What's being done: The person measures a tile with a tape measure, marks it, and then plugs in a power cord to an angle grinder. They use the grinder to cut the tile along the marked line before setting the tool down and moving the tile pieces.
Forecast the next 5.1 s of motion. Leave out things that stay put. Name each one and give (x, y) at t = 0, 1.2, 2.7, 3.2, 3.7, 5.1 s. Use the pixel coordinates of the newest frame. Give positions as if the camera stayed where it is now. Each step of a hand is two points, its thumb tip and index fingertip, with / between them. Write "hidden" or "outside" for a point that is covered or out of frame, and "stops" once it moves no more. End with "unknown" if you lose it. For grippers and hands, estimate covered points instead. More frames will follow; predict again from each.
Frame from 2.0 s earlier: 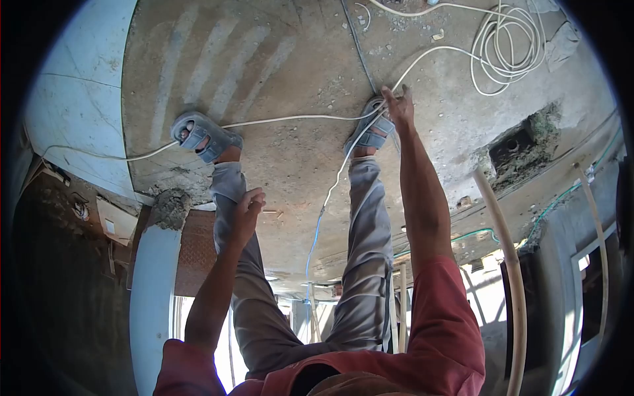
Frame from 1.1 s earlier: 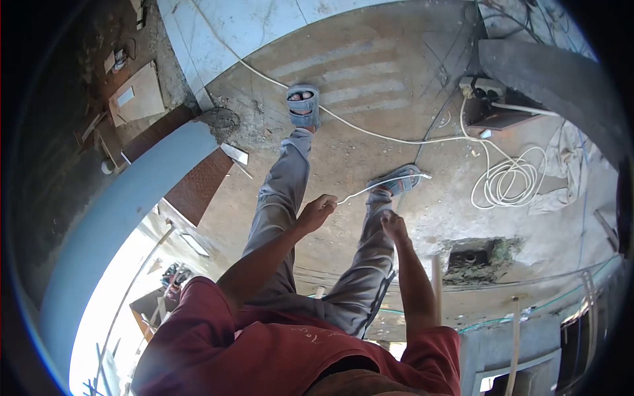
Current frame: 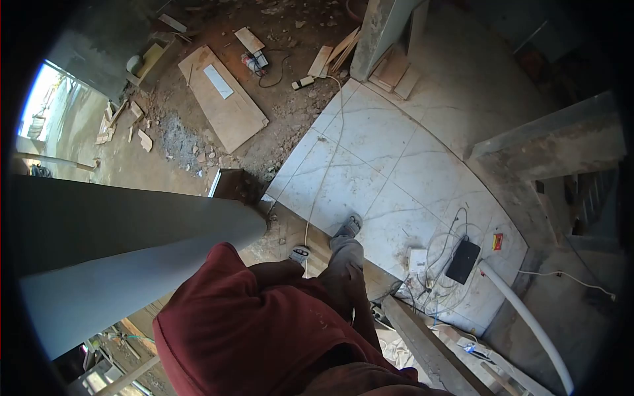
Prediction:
left hand: (296, 280)/(294, 277) (262, 162)/(265, 162) (197, 58)/(199, 65) (191, 65)/(194, 71) (225, 55)/(228, 59) (465, 82)/(462, 86)
right hand: (344, 270)/(349, 262) (306, 114)/(310, 118) (219, 30)/(224, 35) (225, 42)/(230, 50) (284, 59)/(285, 59) (302, 129)/(298, 136)

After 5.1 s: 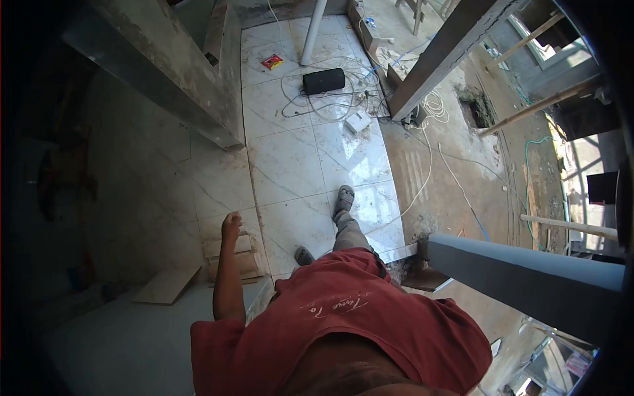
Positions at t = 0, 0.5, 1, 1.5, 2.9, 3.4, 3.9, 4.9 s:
left hand: (238, 214)/(241, 213) (296, 150)/(299, 152) outside unknown
right hand: (379, 278)/(381, 275) (418, 88)/(410, 85) (523, 30)/outside unknown

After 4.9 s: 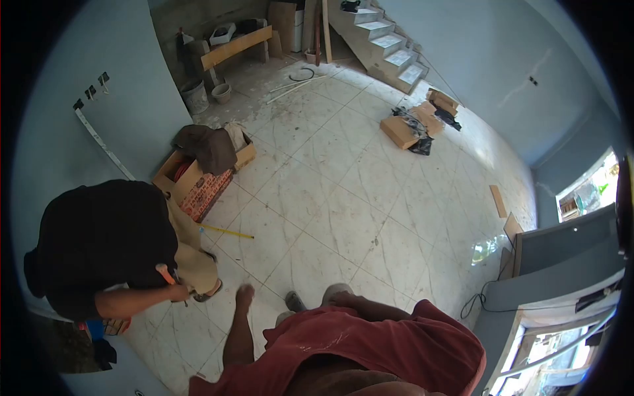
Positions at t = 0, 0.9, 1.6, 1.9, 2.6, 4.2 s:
yellow tape measure: (226, 232) (226, 232) (239, 239) (222, 227) (172, 193) hidden
left hand: (250, 283)/(253, 285) (267, 234)/(265, 240) (253, 233)/(254, 238) (249, 227)/(251, 228) (172, 187)/(173, 188) unknown
right hand: (329, 303)/(329, 299) (317, 237)/(316, 232) (310, 245)/(310, 243) (308, 238)/(309, 236) (311, 192)/(311, 193) unknown

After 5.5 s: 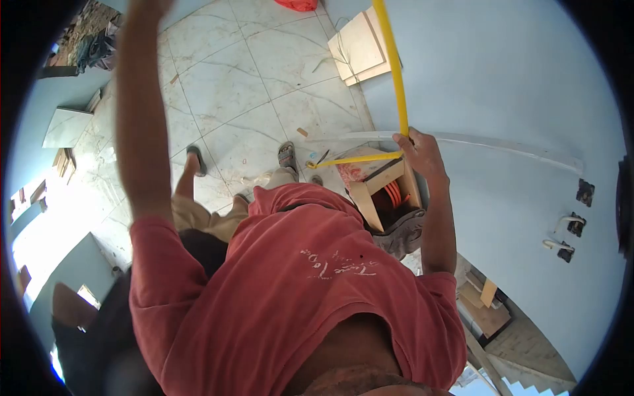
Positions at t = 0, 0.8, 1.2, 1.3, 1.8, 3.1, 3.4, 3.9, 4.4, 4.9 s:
yellow tape measure: (402, 114) (241, 156) (127, 171) (110, 189) (69, 147) (28, 220) hidden hidden hidden hidden
left hand: outside (262, 155)/(262, 141) (161, 166)/(156, 149) (143, 176)/(140, 161) (98, 207)/(101, 209) (41, 260)/(42, 261) (38, 269)/(40, 272) (36, 268)/(38, 269) (32, 261)/(33, 261) unknown
right hand: (394, 134)/(400, 138) (194, 186)/(187, 169) (68, 207)/(67, 194) (54, 220)/(52, 208) (50, 99)/(52, 97) unknown

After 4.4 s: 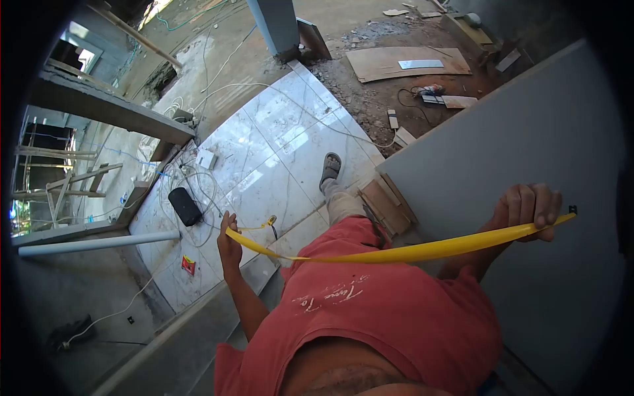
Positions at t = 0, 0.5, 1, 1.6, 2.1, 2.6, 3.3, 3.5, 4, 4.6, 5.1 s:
yellow tape measure: (357, 257) (321, 42) (364, 4) outside outside outside outside outside outside stops
left hand: (231, 221)/(226, 210) (217, 43)/(216, 45) outside outside outside outside outside outside outside stops
right hand: (546, 240)/(549, 220) (420, 27)/(420, 29) (464, 69)/(463, 70) outside unknown

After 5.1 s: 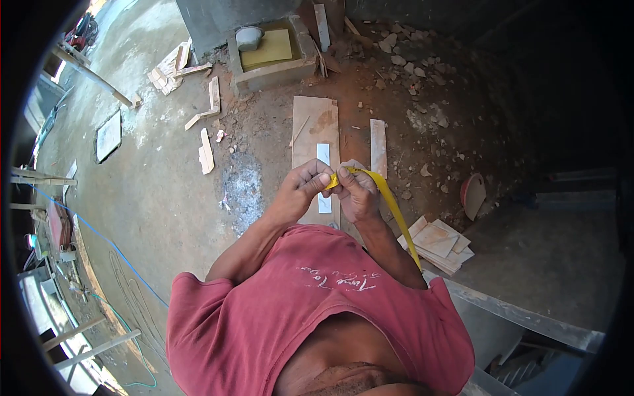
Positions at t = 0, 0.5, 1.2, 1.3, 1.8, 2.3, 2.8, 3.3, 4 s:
yellow tape measure: (337, 179) (342, 177) (336, 188) (336, 189) (333, 191) (326, 190) (334, 188) (360, 176) (351, 193)
left hand: (330, 174)/(331, 179) (332, 175)/(331, 180) (330, 194)/(329, 195) (329, 195)/(328, 196) (326, 196)/(328, 197) (319, 193)/(323, 195) (324, 190)/(330, 194) (328, 190)/(328, 190) (264, 198)/(261, 201)
right hand: (345, 166)/(337, 170) (353, 169)/(344, 172) (345, 175)/(338, 179) (343, 176)/(337, 180) (340, 180)/(336, 183) (333, 178)/(328, 180) (344, 174)/(340, 168) (420, 146)/(411, 141) (445, 178)/(438, 176)

